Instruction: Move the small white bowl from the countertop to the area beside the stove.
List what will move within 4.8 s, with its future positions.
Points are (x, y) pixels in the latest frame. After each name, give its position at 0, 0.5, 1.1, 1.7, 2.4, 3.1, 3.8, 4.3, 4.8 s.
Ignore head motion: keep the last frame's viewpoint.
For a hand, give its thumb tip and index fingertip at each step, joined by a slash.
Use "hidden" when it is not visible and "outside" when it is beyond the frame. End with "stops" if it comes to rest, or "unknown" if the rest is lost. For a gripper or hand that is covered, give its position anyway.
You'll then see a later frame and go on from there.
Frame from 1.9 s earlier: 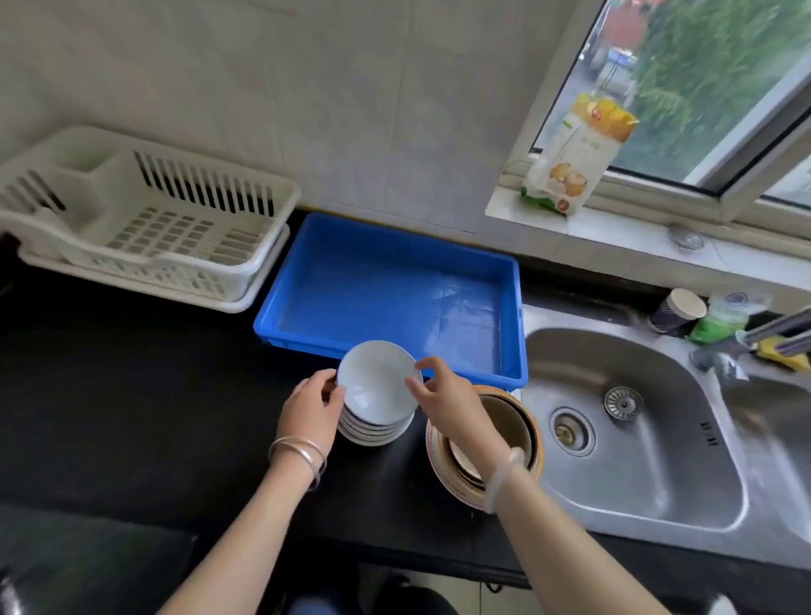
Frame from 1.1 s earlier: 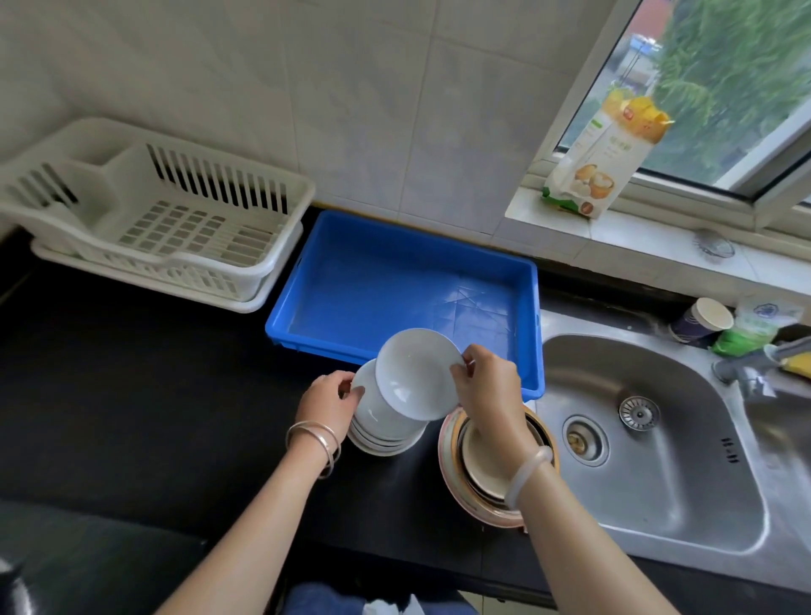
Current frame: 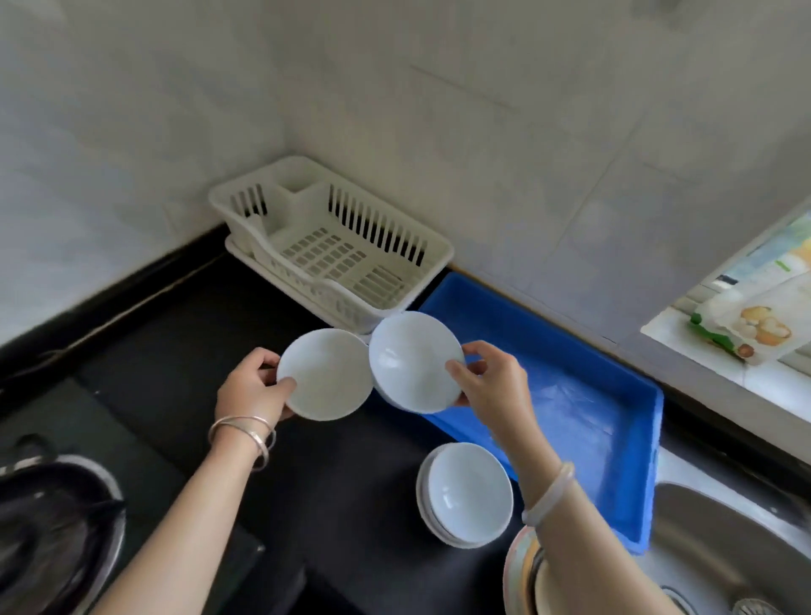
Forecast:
small white bowl: (416, 361) (257, 314) (222, 292) (223, 294) (197, 275) stops
small white bowl: (326, 374) (179, 342) (148, 322) (150, 326) (135, 313) stops
small white bowl: (469, 492) (469, 492) (469, 492) (469, 492) (469, 492) (469, 492) (469, 492) (469, 489) (511, 481)
left hand: (290, 380)/(289, 370) (153, 362)/(141, 355) (129, 345)/(113, 340) (137, 349)/(120, 343) (124, 332)/(113, 331) (156, 345)/(150, 340) (429, 468)/(430, 450) (423, 468)/(425, 451) (428, 466)/(428, 460)
right hand: (453, 362)/(452, 353) (284, 317)/(288, 309) (248, 302)/(251, 292) (243, 305)/(256, 296) (215, 286)/(230, 279) (223, 283)/(222, 283) (489, 459)/(479, 446) (505, 468)/(511, 472) (547, 475)/(544, 469)

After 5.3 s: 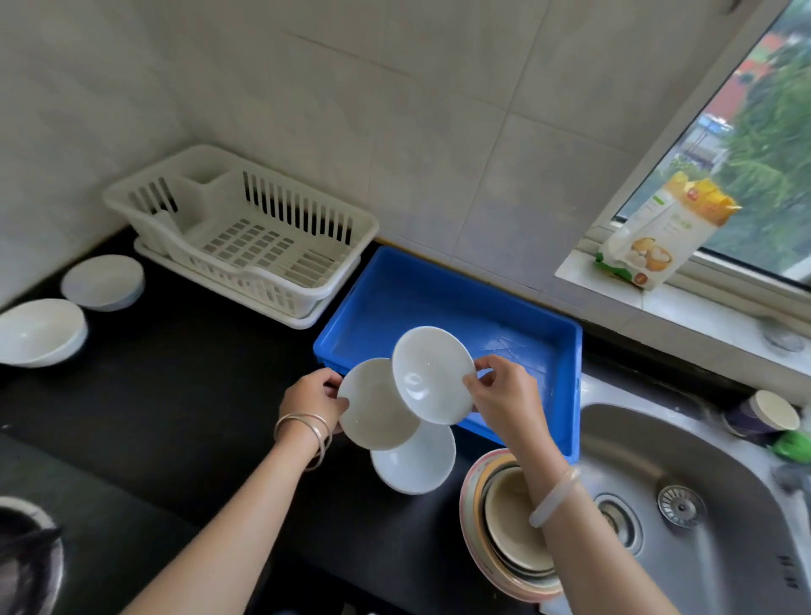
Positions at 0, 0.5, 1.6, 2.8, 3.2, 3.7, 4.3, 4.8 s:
small white bowl: (435, 374) (277, 345) (181, 324) (156, 309) stops
small white bowl: (378, 404) (198, 388) (105, 373) (99, 369) stops
small white bowl: (414, 458) (414, 458) (414, 458) (414, 458) (414, 458) (410, 449) (415, 442) (429, 412)
left hand: (341, 401)/(350, 391) (155, 408)/(149, 393) (75, 400)/(63, 392) (86, 399)/(79, 398) (221, 415)/(227, 408) (380, 451)/(376, 423) (379, 455)/(378, 435) (364, 456)/(362, 428)
right hand: (469, 374)/(466, 375) (316, 344)/(313, 340) (209, 329)/(217, 318) (184, 311)/(196, 308) (302, 348)/(290, 357) (438, 428)/(449, 428) (454, 421)/(455, 435) (467, 405)/(471, 420)

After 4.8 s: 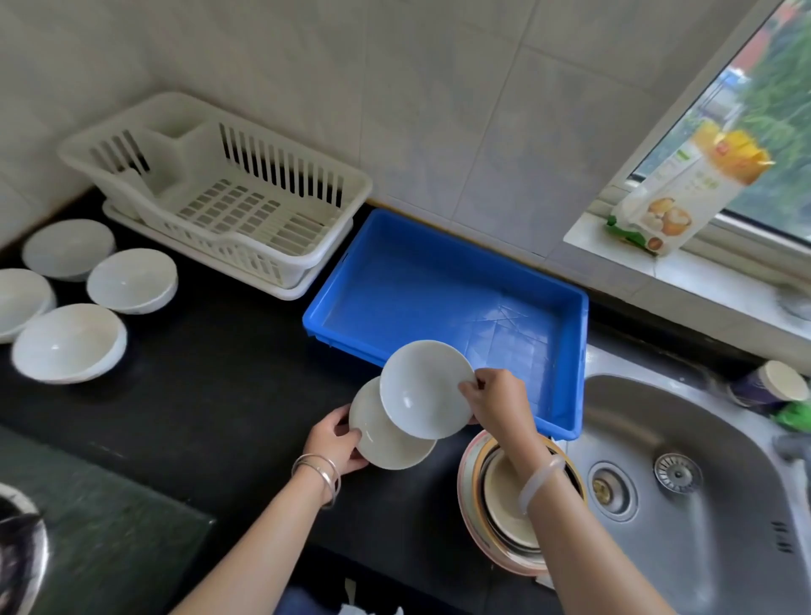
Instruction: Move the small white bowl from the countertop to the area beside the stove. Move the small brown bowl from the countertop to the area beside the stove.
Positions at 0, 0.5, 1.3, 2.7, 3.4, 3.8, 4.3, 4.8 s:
small white bowl: (427, 389) (310, 348) (215, 326) (198, 316) stops
white bowl with blue motif: (387, 430) (243, 392) (156, 395) (144, 386) stops
small brown bowl: (516, 500) (516, 500) (516, 500) (516, 500) (516, 500) (546, 501) (568, 484) (568, 408)
small brown bowl: hidden hidden hidden hidden hidden hidden (522, 519) (486, 433)
left hand: (359, 434)/(357, 404) (200, 425)/(186, 403) (107, 434)/(94, 415) (145, 447)/(137, 438) (486, 464)/(487, 449) (497, 462)/(500, 446) (501, 466)/(501, 467) (454, 421)/(452, 422)
right hand: (468, 382)/(472, 398) (352, 346)/(350, 355) (250, 332)/(250, 326) (255, 334)/(249, 335) (546, 457)/(546, 448) (566, 470)/(571, 474) (590, 462)/(599, 470) (588, 412)/(598, 416)

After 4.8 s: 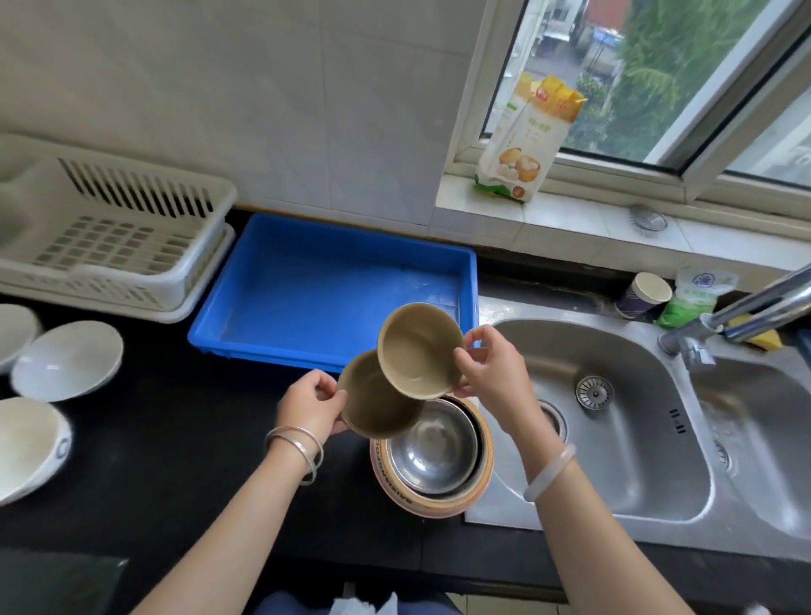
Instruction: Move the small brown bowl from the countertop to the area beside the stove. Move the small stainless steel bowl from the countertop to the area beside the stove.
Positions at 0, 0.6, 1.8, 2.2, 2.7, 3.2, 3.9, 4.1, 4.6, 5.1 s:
small brown bowl: (421, 350) (234, 365) (140, 391) stops
small brown bowl: (378, 397) (175, 443) (104, 479) (95, 481) stops
small stainless steel bowl: (433, 446) (433, 446) (433, 446) (433, 446) (433, 446) (433, 446) (441, 433) (451, 424) (463, 399) (392, 369)
small stainless steel bowl: hidden hidden hidden hidden hidden hidden (419, 471) (422, 464) (432, 448) (336, 412)
left hand: (343, 393)/(339, 394) (136, 470)/(124, 476) (56, 511)/(50, 508) (35, 514)/(53, 504) (233, 411)/(242, 406) (392, 431)/(392, 401) (400, 422)/(396, 415) (399, 423)/(398, 423) (407, 409)/(406, 416) (294, 406)/(294, 408)
right hand: (457, 351)/(462, 352) (274, 352)/(275, 352) (176, 384)/(179, 372) (186, 373)/(192, 364) (347, 357)/(337, 362) (456, 428)/(469, 415) (479, 408)/(480, 406) (488, 411)/(489, 408) (499, 393)/(496, 388) (426, 363)/(423, 358)

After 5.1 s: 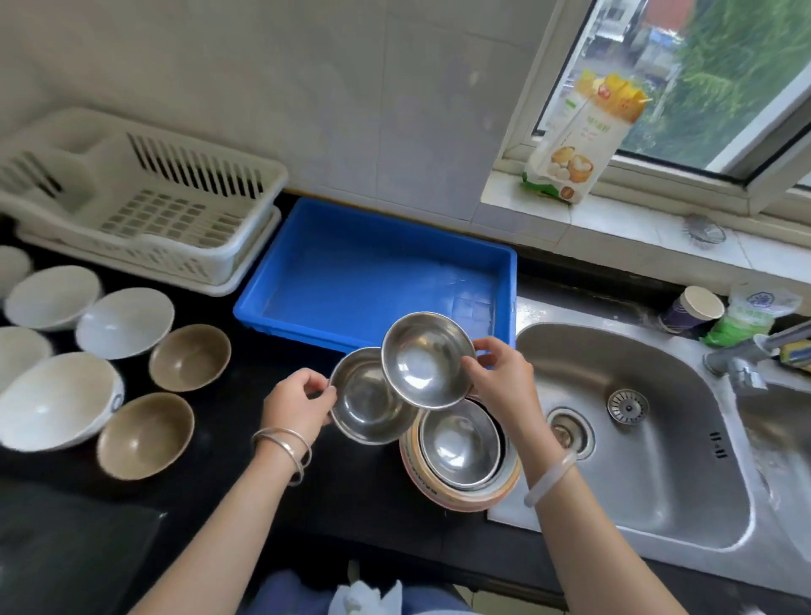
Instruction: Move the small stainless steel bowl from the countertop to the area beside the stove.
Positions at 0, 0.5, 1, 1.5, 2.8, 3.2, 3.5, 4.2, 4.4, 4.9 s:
small stainless steel bowl: (428, 360) (293, 373) (266, 380) (262, 380) stops
small stainless steel bowl: (371, 397) (254, 450) (230, 465) (225, 464) (219, 465) stops
small stainless steel bowl: (459, 443) (459, 443) (459, 443) (459, 443) (459, 443) (466, 436) (469, 434) (490, 418) (496, 421) (505, 407)
small stainless steel bowl: hidden hidden hidden hidden hidden hidden hidden (455, 458) (456, 456) (455, 438)
left hand: (331, 387)/(332, 389) (205, 463)/(203, 460) (182, 487)/(182, 482) (175, 478)/(176, 475) (427, 422)/(422, 402) (425, 427)/(421, 411) (424, 427)/(421, 414) (427, 428)/(422, 406) (422, 419)/(424, 397) (428, 395)/(431, 391)
right hand: (464, 357)/(462, 352) (332, 366)/(325, 366) (298, 374)/(296, 369) (294, 373)/(293, 371) (478, 433)/(498, 402) (499, 421)/(501, 401) (503, 413)/(504, 392) (524, 409)/(526, 419) (529, 417)/(531, 427) (540, 405)/(542, 405)

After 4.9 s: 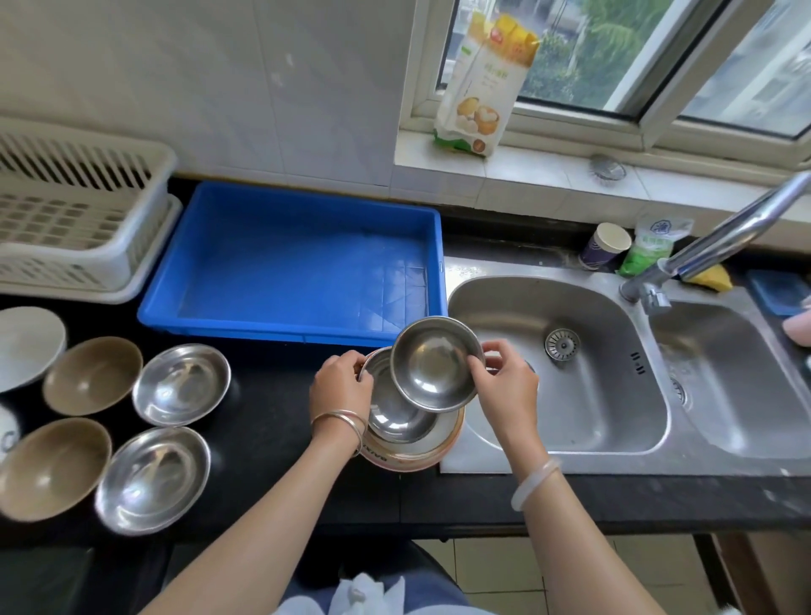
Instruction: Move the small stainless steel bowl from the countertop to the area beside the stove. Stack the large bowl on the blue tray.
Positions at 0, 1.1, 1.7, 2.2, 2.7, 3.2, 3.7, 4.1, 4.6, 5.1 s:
small stainless steel bowl: (437, 364) (281, 376) (279, 374) (276, 372) stops
small stainless steel bowl: (395, 403) (267, 472) (269, 462) (269, 462) (255, 464) stops
large white bowl with orange rim: (409, 425) (409, 425) (409, 425) (409, 425) (409, 425) (389, 405) (385, 405) (469, 400) (508, 452) (501, 451)
left hand: (363, 366)/(367, 362) (212, 452)/(223, 447) (214, 438)/(226, 424) (210, 442)/(228, 422) (284, 396)/(292, 389) (341, 398)/(343, 396) (332, 394)/(340, 388) (414, 377)/(418, 369) (462, 429)/(457, 415) (455, 432)/(453, 413)
right hand: (472, 356)/(473, 355) (319, 361)/(319, 360) (318, 365)/(313, 367) (310, 369)/(302, 369) (401, 347)/(396, 329) (446, 391)/(440, 396) (445, 406)/(441, 415) (527, 406)/(523, 416) (560, 458)/(552, 460) (550, 450)/(548, 447)

